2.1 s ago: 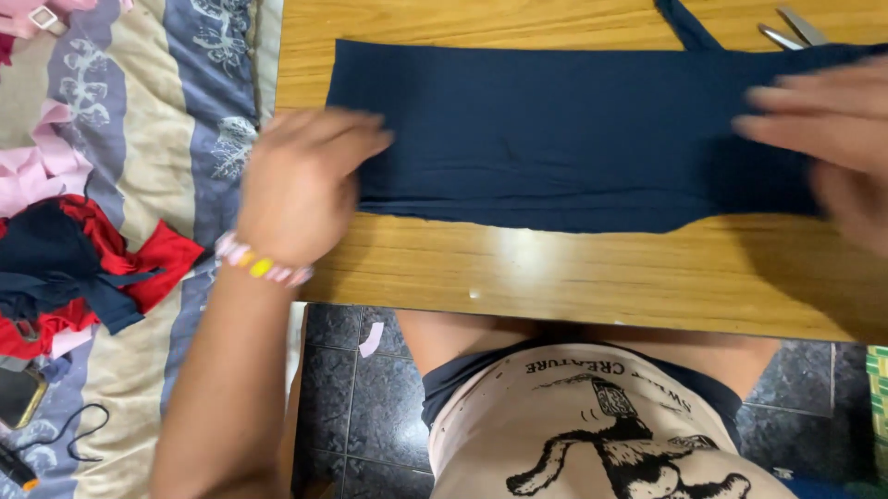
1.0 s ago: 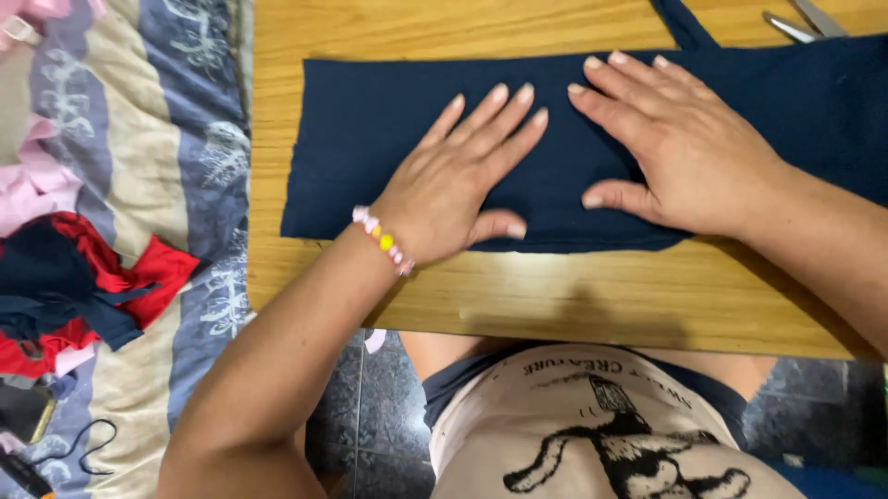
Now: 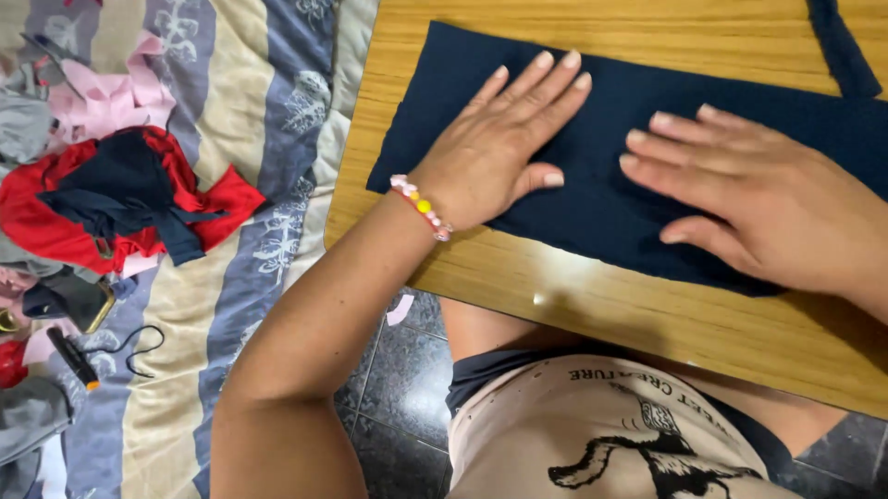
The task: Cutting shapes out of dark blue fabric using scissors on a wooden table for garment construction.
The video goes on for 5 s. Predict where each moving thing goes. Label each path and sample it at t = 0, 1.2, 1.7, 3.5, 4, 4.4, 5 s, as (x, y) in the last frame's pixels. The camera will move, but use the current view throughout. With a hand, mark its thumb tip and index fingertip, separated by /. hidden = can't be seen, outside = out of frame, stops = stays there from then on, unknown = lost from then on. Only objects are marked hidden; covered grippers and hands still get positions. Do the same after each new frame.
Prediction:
large dark blue fabric panel: (680, 173) (680, 173) (680, 173) (680, 173) (680, 173) (723, 150) (708, 148)
left hand: (558, 182)/(587, 83) (654, 202)/(674, 84) (523, 116)/outside (671, 348)/(774, 215) (706, 277)/(733, 236) (711, 240)/(668, 272) (684, 221)/(691, 231)
right hand: (663, 240)/(628, 166) (684, 260)/(736, 110) (677, 254)/(728, 116) outside outside (804, 267)/(786, 248) (716, 266)/(726, 218)

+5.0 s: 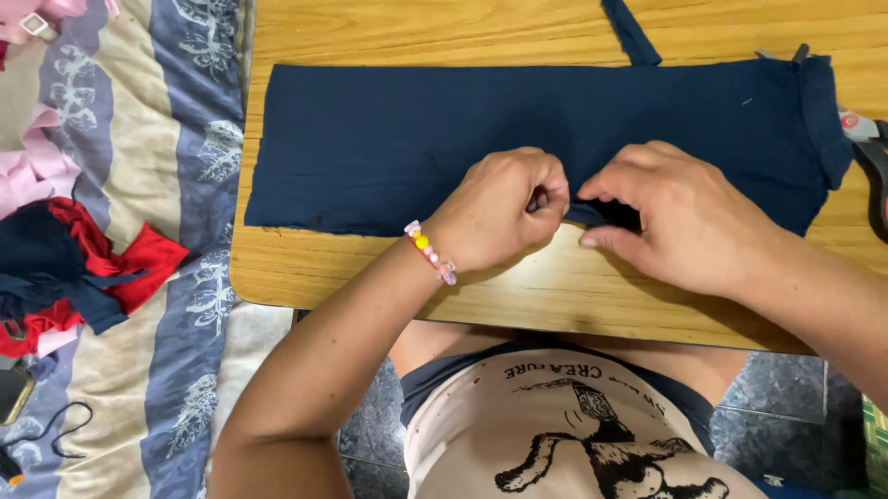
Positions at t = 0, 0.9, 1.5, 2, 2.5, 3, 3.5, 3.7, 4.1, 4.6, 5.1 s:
large dark blue fabric panel: (548, 139) (547, 130) (545, 132) (551, 128) (550, 128) (552, 125) (555, 122) (553, 118) stops
scissors with red and black handles: (849, 122) (849, 122) (799, 179) (766, 217) (714, 210) (716, 212) (717, 213) (719, 212) (708, 208) (700, 203) (702, 204)
left hand: (546, 206)/(551, 214) (578, 200)/(583, 185) (584, 197)/(597, 179) (594, 191)/(601, 180) (591, 193)/(589, 188) (592, 193)/(590, 188) (596, 196)/(596, 181) (596, 192)/(596, 179) (590, 188)/(593, 169) stops

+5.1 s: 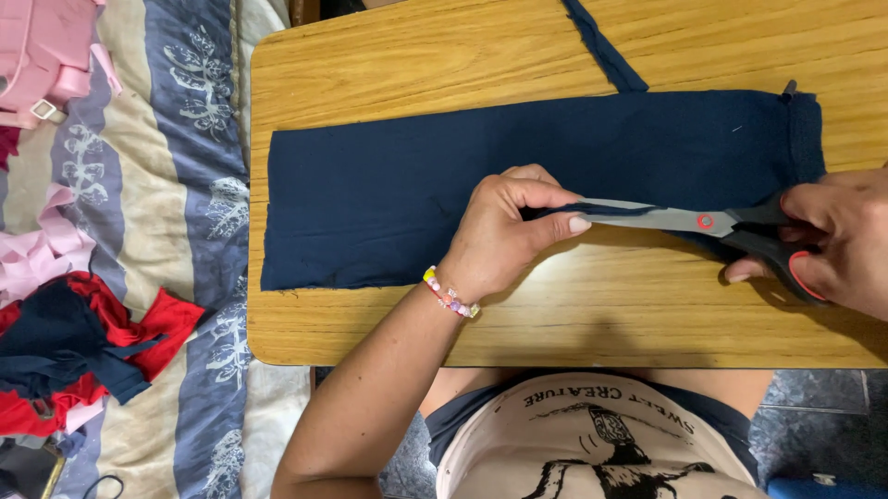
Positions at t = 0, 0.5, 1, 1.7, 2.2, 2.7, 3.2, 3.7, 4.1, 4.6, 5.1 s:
large dark blue fabric panel: (541, 161) (541, 163) (543, 163) (544, 162) (545, 163) (547, 163) (546, 164) (535, 173) (530, 181) (548, 187) (559, 187)
scissors with red and black handles: (705, 222) (687, 225) (673, 224) (673, 224) (668, 225) (652, 226) (730, 167) outside outside stops
left hand: (590, 223)/(588, 210) (590, 225)/(590, 208) (588, 229)/(588, 213) (586, 228)/(583, 211) (590, 228)/(588, 212) (590, 229)/(584, 217) (588, 224)/(591, 211) (603, 251)/(606, 243) (599, 255)/(607, 248) (614, 293)/(620, 268) (523, 232)/(541, 177)
right hand: (731, 275)/(819, 248) (709, 282)/(793, 247) (693, 281)/(787, 247) (691, 280)/(777, 253) (683, 278)/(774, 253) (663, 287)/(758, 257) (701, 254)/(755, 259) outside (884, 216)/(853, 162) (818, 247)/(782, 226) (805, 238)/(715, 222)

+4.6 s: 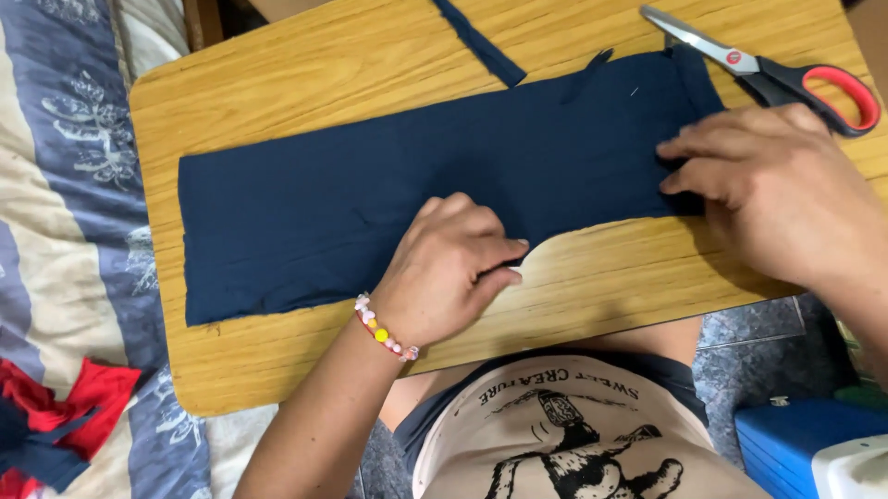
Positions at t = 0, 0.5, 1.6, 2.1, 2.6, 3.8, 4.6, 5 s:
large dark blue fabric panel: (458, 183) (465, 182) (465, 182) (462, 181) (470, 174) (442, 170) (440, 184) (439, 192)
left hand: (524, 277)/(526, 252) (429, 234)/(431, 178) (459, 363)/(470, 263) (400, 278)/(393, 304) (386, 251)/(396, 256) (250, 306)/(260, 293) (174, 330)/(190, 319) (233, 260)/(258, 226)
right hand: (700, 199)/(667, 184) (682, 193)/(604, 192) (537, 269)/(509, 268) (481, 270)/(493, 273) (471, 265)/(471, 229) (496, 234)/(501, 225) (537, 258)/(511, 237) (434, 226)/(399, 245)

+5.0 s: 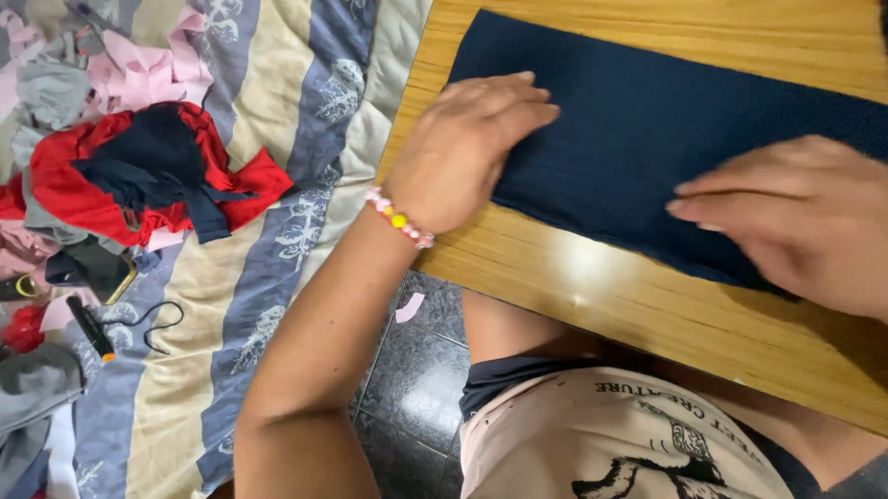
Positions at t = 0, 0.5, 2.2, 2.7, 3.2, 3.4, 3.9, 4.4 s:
left hand: (517, 134)/(557, 114) (575, 191)/(621, 120) (534, 279)/(535, 175) (482, 235)/(445, 136) (463, 171)/(392, 105) (570, 160)/(566, 50) (519, 145)/(509, 36) (596, 197)/(652, 76)
right hand: (723, 211)/(672, 210) (628, 303)/(575, 228) unknown

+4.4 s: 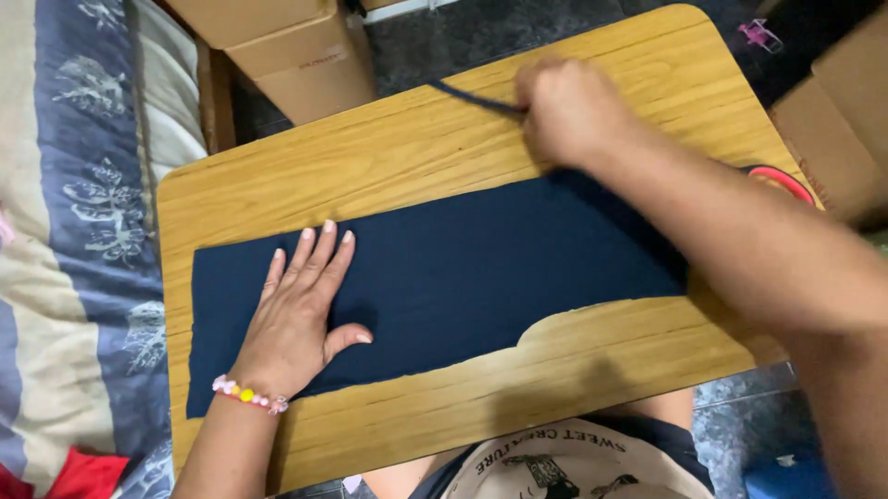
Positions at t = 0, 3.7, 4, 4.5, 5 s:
scissors with red and black handles: (777, 177) hidden (618, 319) (479, 431) (433, 422)
left hand: (375, 335)/(350, 240) (530, 211)/(494, 120) (318, 317)/(267, 252) (253, 409)/(257, 415) (298, 410)/(321, 415)

